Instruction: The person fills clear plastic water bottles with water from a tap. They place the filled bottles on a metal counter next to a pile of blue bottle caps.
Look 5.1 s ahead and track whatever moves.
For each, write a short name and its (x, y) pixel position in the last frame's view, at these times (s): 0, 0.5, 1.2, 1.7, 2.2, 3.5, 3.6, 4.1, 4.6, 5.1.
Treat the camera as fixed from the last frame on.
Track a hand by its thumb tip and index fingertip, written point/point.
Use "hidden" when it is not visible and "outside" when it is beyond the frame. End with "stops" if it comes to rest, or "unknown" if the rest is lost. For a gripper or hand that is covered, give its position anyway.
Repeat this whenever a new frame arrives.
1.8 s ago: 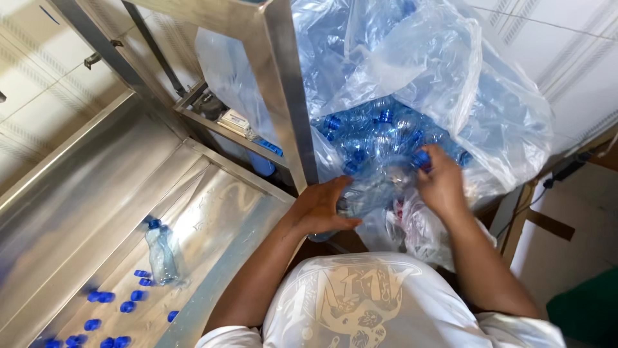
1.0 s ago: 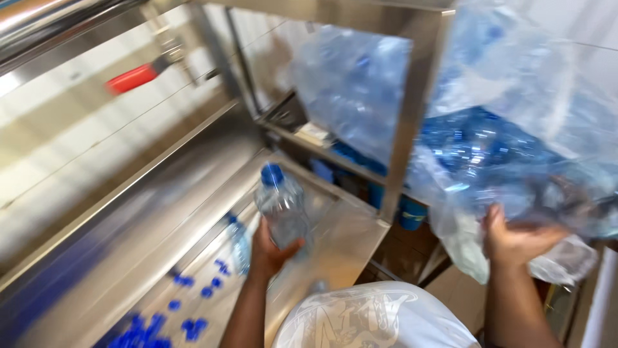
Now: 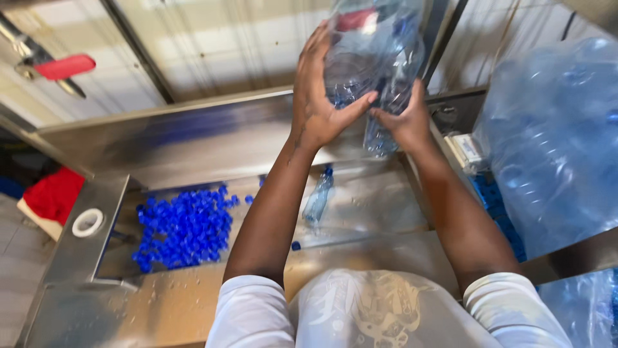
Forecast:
clear plastic bottle with blue neck: (357, 53) (391, 106) (409, 95) (401, 87) (396, 82) (396, 90) (395, 89) (394, 92) (394, 89) (397, 86)
clear plastic bottle with blue neck: (394, 92) (304, 200) (335, 195) (356, 139) (430, 109) (434, 111) (433, 110) (445, 114) (436, 112) (430, 125)
left hand: (375, 95)/(337, 34) (318, 201)/(299, 195) (348, 195)/(323, 186) (357, 185)/(356, 147) (407, 87)/(357, 44) (391, 56)/(364, 10) (379, 59)/(334, 19) (419, 106)/(393, 82) (413, 104)/(388, 87) (417, 99)/(391, 83)
right hand: (368, 109)/(402, 78) (372, 116)/(415, 74) (386, 125)/(418, 90) (387, 145)/(416, 87) (426, 151)/(404, 108) (433, 151)/(405, 110) (433, 149)/(406, 110) (437, 147)/(434, 116) (399, 156)/(446, 121) (395, 162)/(442, 137)

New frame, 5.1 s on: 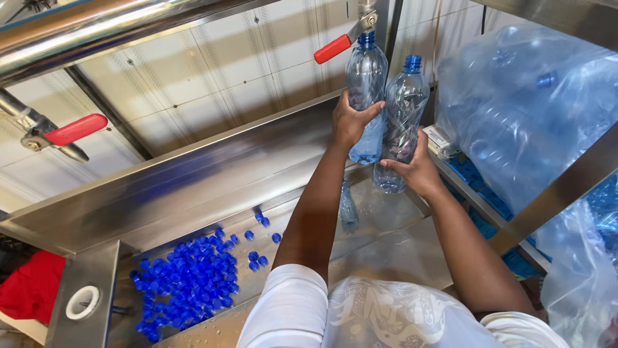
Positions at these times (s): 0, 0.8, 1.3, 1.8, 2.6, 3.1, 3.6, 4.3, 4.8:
clear plastic bottle with blue neck: (366, 97) (369, 100) (371, 98) (372, 100) (371, 100) (372, 99) (372, 98) (371, 97) (358, 107)
clear plastic bottle with blue neck: (402, 124) (405, 108) (403, 100) (403, 96) (401, 94) (402, 97) (404, 96) (403, 94) (395, 91)
left hand: (387, 103)/(360, 96) (388, 104)/(361, 98) (387, 105)/(360, 96) (388, 107)/(361, 98) (389, 106)/(364, 99) (390, 106)/(364, 99) (388, 106)/(362, 99) (390, 106)/(367, 97) (375, 120)/(340, 107)
right hand: (382, 162)/(414, 132) (394, 153)/(421, 109) (392, 147)/(418, 102) (389, 142)/(415, 99) (392, 140)/(419, 94) (391, 142)/(415, 97) (391, 140)/(416, 97) (396, 133)/(421, 91) (400, 131)/(419, 88)

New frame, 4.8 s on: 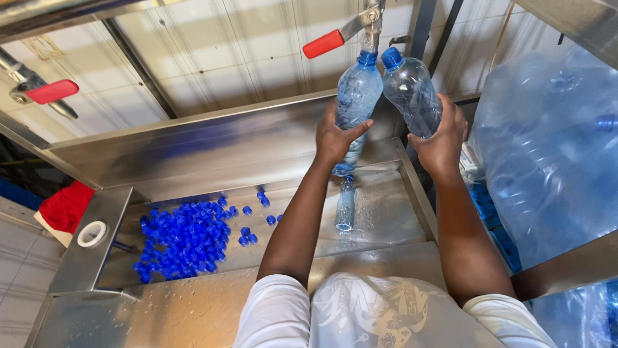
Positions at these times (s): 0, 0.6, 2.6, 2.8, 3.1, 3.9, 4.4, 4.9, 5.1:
clear plastic bottle with blue neck: (356, 108) (343, 107) (132, 168) (122, 154) (133, 170) stops
clear plastic bottle with blue neck: (413, 95) (398, 96) hidden (412, 156) (407, 114) (369, 97) (365, 99) (371, 94) (378, 96)
left hand: (377, 125)/(347, 102) (357, 129)/(327, 101) (152, 162)/(111, 158) (131, 152)/(91, 161) (305, 126)/(294, 110) (385, 110)/(363, 85) (383, 111)/(358, 83) (389, 113)/(350, 87) (398, 109)/(359, 87)
right hand: (410, 141)/(440, 97) (393, 145)/(422, 98) unknown

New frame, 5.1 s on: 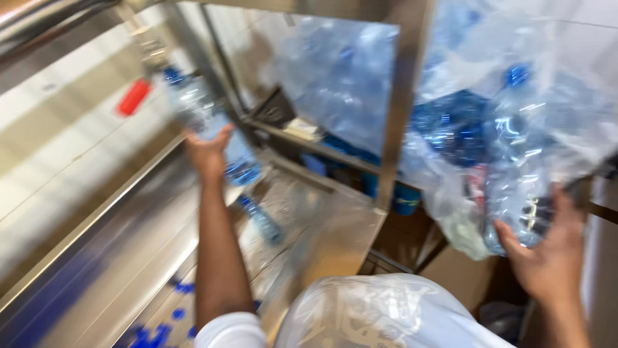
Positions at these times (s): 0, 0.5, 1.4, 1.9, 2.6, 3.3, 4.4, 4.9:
clear plastic bottle with blue neck: (210, 126) (212, 128) (210, 127) (210, 125) (211, 125) (186, 142) (78, 258) outside
clear plastic bottle with blue neck: (517, 159) (276, 121) (257, 116) (256, 112) (257, 101) (235, 109) (226, 115) (250, 133)
left hand: (234, 124)/(189, 129) (241, 119)/(196, 118) (239, 123)/(210, 124) (240, 125)/(205, 122) (237, 124)/(210, 126) (220, 152)/(177, 143) (138, 233)/(104, 244) outside
right hand: (497, 229)/(555, 192) (278, 182)/(297, 129) (260, 164)/(271, 113) (265, 156)/(273, 105) (275, 141)/(276, 95) (258, 147)/(253, 100) (224, 160)/(239, 121) unknown

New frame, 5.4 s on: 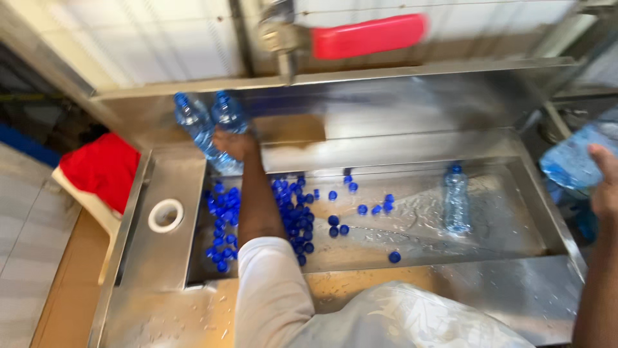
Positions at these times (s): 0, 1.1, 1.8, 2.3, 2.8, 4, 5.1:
clear plastic bottle with blue neck: (582, 157) outside outside outside outside outside outside
left hand: (245, 109)/(194, 118) outside/(575, 67) outside/(581, 66) outside/(573, 76) outside/(575, 68) outside/(603, 83) (606, 124)/(563, 89)
right hand: (589, 136)/(600, 138) outside outside outside unknown

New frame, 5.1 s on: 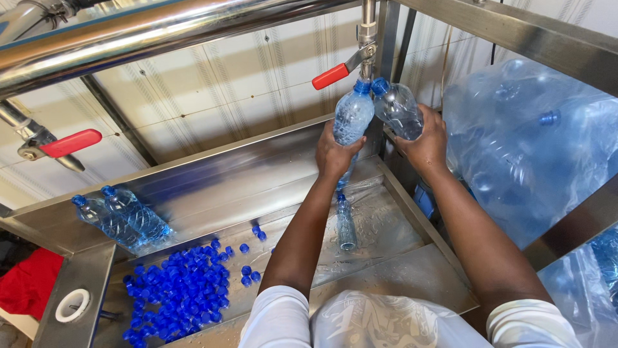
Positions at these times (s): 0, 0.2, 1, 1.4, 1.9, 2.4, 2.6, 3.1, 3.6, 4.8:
clear plastic bottle with blue neck: (351, 124) (336, 124) (341, 119) (283, 138) (155, 198) (144, 205) (144, 203) (163, 208) hidden hidden
clear plastic bottle with blue neck: (399, 110) (387, 107) (392, 113) (368, 122) (381, 124) (388, 126) (386, 122) (374, 130) (364, 120) (353, 122)
left hand: (366, 140)/(341, 125) (353, 142)/(326, 126) (360, 134)/(333, 115) (310, 148)/(277, 135) (162, 198)/(150, 194) (158, 193)/(133, 210) (174, 195)/(129, 212) (366, 128)/(335, 96) (389, 113)/(341, 95) (375, 117)/(327, 102)
right hand: (395, 142)/(417, 105) (382, 140)/(403, 103) (387, 145)/(408, 109) (352, 139)/(376, 113) (368, 141)/(387, 118) (372, 140)/(393, 120) (369, 142)/(390, 122) (347, 149)/(383, 116) (399, 224)/(418, 183) (559, 259)/(581, 241)

